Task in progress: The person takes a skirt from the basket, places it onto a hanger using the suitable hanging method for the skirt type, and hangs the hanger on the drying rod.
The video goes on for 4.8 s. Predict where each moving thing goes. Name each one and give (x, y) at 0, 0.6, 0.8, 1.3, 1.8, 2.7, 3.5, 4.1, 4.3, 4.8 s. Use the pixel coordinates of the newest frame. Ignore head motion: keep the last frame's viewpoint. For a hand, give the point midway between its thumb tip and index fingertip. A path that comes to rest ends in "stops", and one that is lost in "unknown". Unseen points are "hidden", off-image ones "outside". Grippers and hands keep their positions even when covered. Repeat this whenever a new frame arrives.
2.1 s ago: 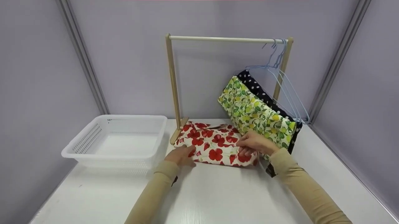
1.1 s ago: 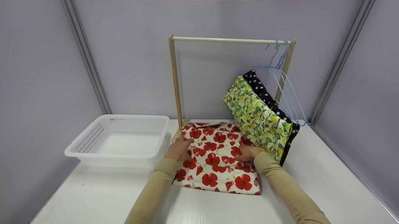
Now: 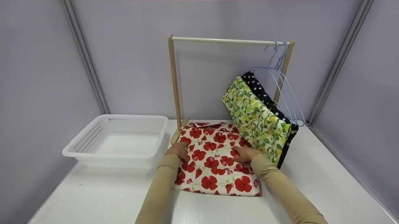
white skirt with red flowers: (216, 159) (215, 158) (214, 153) (211, 154) stops
left hand: (188, 153) (190, 142) (189, 139) (182, 142) (188, 156) (192, 174) (201, 170) stops
right hand: (233, 153) (236, 145) (234, 141) (235, 148) (229, 154) (226, 157) (227, 160) (232, 158) (237, 148) (255, 126)

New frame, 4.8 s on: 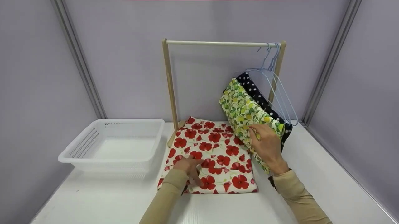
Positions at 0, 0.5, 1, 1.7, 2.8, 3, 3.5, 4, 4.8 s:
light blue wire hanger: (277, 87) (277, 87) (277, 86) (277, 80) (287, 99) (288, 104) (294, 110) (305, 107) (287, 112)
right hand: (248, 128) (277, 103) (282, 97) (287, 95) (295, 109) (298, 115) (304, 113) (323, 112) (307, 107)

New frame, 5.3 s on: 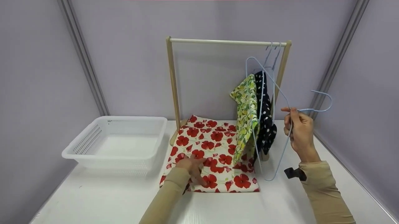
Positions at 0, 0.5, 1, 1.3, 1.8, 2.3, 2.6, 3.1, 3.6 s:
white skirt with red flowers: (211, 156) (211, 156) (211, 156) (211, 156) (211, 156) (211, 156) (211, 156) (211, 155) (203, 149)
light blue wire hanger: (273, 115) (264, 116) (244, 127) (245, 128) (255, 129) (256, 131) (256, 131) (258, 136) (258, 139)
left hand: (206, 171) (205, 171) (206, 171) (206, 171) (206, 171) (214, 169) (223, 172) (227, 164) (212, 147)
right hand: (287, 112) (266, 119) (242, 116) (243, 119) (255, 121) (255, 123) (256, 125) stops

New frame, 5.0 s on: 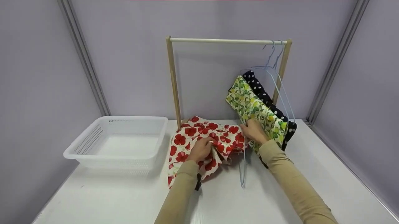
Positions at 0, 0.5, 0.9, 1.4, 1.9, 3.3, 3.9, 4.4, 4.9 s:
light blue wire hanger: hidden (242, 144) (242, 145) (241, 145) (239, 146) (227, 146) (225, 148) (216, 150) (210, 149)

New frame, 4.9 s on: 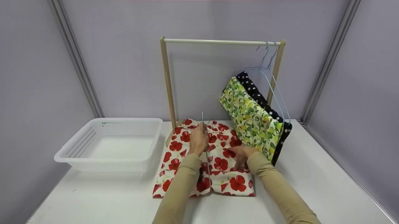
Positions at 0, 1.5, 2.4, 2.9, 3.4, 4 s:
white skirt with red flowers: (204, 159) (205, 156) (209, 149) (216, 139) (224, 124) (229, 112)
light blue wire hanger: (206, 152) (208, 142) (215, 127) (226, 109) (235, 97) (244, 88)
left hand: (207, 130) (212, 126) (211, 110) (219, 132) (230, 141) (242, 139)
right hand: (230, 159) (207, 159) (213, 146) (225, 127) (233, 111) (239, 103)

